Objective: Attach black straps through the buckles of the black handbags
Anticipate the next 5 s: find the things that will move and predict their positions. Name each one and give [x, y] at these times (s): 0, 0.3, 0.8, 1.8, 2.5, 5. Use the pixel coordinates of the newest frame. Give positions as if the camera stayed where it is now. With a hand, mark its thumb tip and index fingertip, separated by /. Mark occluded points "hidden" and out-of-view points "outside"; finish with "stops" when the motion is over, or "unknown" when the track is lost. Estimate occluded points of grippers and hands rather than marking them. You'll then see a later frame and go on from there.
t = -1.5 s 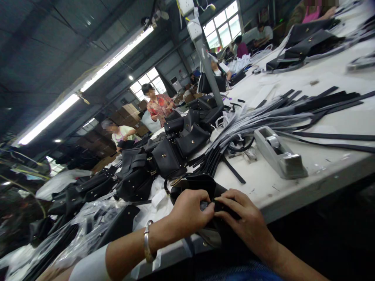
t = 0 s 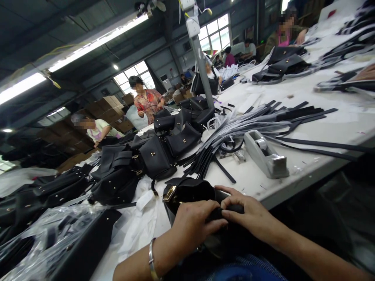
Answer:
black handbag with gold zipper: [202, 215] [207, 221] [211, 221] [209, 223] [211, 222] hidden
black strap: [223, 211] [225, 210] [239, 215] [221, 214] [222, 214] hidden
left hand: [225, 226]/[221, 214] [219, 218]/[218, 207] [218, 220]/[217, 208] [220, 217]/[213, 211] [222, 219]/[218, 213] unknown
right hand: [221, 213]/[222, 215] [235, 206]/[238, 212] [261, 214]/[263, 218] [227, 216]/[223, 216] [228, 216]/[224, 210] unknown

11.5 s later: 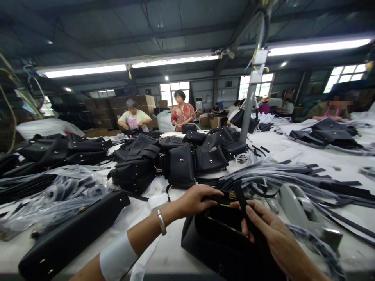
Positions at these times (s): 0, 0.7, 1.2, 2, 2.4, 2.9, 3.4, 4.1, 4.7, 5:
black handbag with gold zipper: [229, 242] [232, 247] [227, 247] [233, 258] [231, 258] [231, 259] [232, 263] [236, 257] [235, 264] [236, 265]
black strap: [249, 217] [228, 207] [225, 213] [218, 191] [256, 175] [310, 209] [300, 188] [266, 209] [267, 211] [262, 213]
left hand: [218, 205]/[226, 196] [221, 213]/[222, 189] [209, 196]/[198, 190] [221, 202]/[224, 197] [242, 221]/[243, 206] [236, 212]/[238, 198] [244, 227]/[246, 210] [246, 224]/[249, 212] [243, 218]/[244, 212] [244, 221]/[244, 209]
right hand: [244, 206]/[235, 205] [228, 206]/[222, 210] [226, 211]/[224, 221] [212, 196]/[209, 186] [270, 140]/[250, 151] [233, 206]/[233, 201] [272, 192]/[267, 190] [254, 213]/[248, 208] [260, 212]/[255, 205] [265, 210]/[262, 208]

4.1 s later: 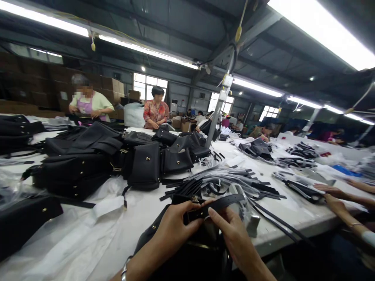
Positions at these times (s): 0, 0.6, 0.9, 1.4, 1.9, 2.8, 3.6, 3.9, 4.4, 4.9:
black handbag with gold zipper: [190, 254] [189, 261] [190, 262] [187, 263] [191, 265] outside outside outside outside [190, 280]
black strap: [220, 205] [220, 206] [216, 208] [228, 210] [231, 218] [234, 245] [204, 242] [203, 243] [188, 238] [170, 225]
left hand: [203, 220]/[207, 208] [201, 214]/[202, 208] [201, 217]/[202, 206] [198, 219]/[200, 208] [201, 230]/[201, 221] [186, 274]/[197, 250] [190, 250]/[191, 228] [188, 249]/[190, 227] [188, 247]/[188, 232] [136, 228]/[140, 222]
right hand: [210, 209]/[206, 205] [215, 208]/[212, 202] [219, 205]/[216, 204] [213, 214]/[209, 208] [242, 210]/[236, 203] [246, 252]/[243, 260] [217, 238]/[215, 246] [215, 240]/[216, 252] [192, 248]/[194, 230] [195, 236]/[192, 226]

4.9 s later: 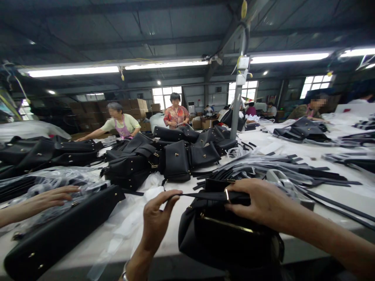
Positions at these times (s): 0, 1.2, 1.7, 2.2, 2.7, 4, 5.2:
black handbag with gold zipper: [231, 238] [229, 240] [229, 242] [229, 245] [230, 247] [229, 249] [236, 244]
black strap: [205, 196] [247, 152] [216, 203] [212, 208] [207, 209] [201, 212] [223, 212]
plastic-wrapped bag handle: hidden [274, 196] [274, 196] [274, 196] [274, 196] [274, 196] [304, 204]
left hand: [178, 197]/[180, 194] [207, 203]/[206, 189] [204, 206]/[201, 194] [210, 215]/[207, 202] [214, 218]/[209, 204] [198, 212]/[206, 200] [222, 210]/[225, 209]
right hand: [230, 204]/[226, 197] [250, 162]/[246, 170] [225, 203]/[232, 218] [215, 202]/[224, 217] [211, 205]/[221, 219] [208, 218]/[207, 210] [252, 228]/[244, 237]

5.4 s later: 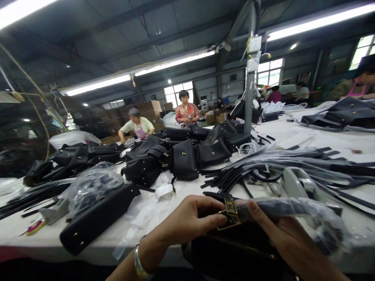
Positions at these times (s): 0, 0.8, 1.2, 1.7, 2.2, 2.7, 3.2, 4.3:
black handbag with gold zipper: [234, 250] [216, 269] [217, 277] [221, 275] [224, 275] [233, 276] [238, 278] outside
black strap: [217, 217] [205, 215] [208, 221] [208, 216] [211, 213] [208, 224] [208, 231] [211, 228]
plastic-wrapped bag handle: [305, 208] [269, 194] [273, 200] [276, 201] [286, 199] [301, 205] [309, 209] [326, 229]
left hand: [228, 222]/[234, 217] [212, 216]/[216, 214] [219, 223]/[216, 222] [222, 219]/[215, 220] [226, 215]/[221, 211] [222, 210]/[223, 212] [221, 204]/[218, 207] [237, 212]/[225, 208]
right hand: [246, 207]/[235, 213] [239, 185]/[231, 196] [235, 190]/[226, 200] [231, 203]/[228, 216] [213, 225]/[213, 199] [216, 219]/[208, 207] [217, 224]/[210, 214] [215, 225]/[214, 233]

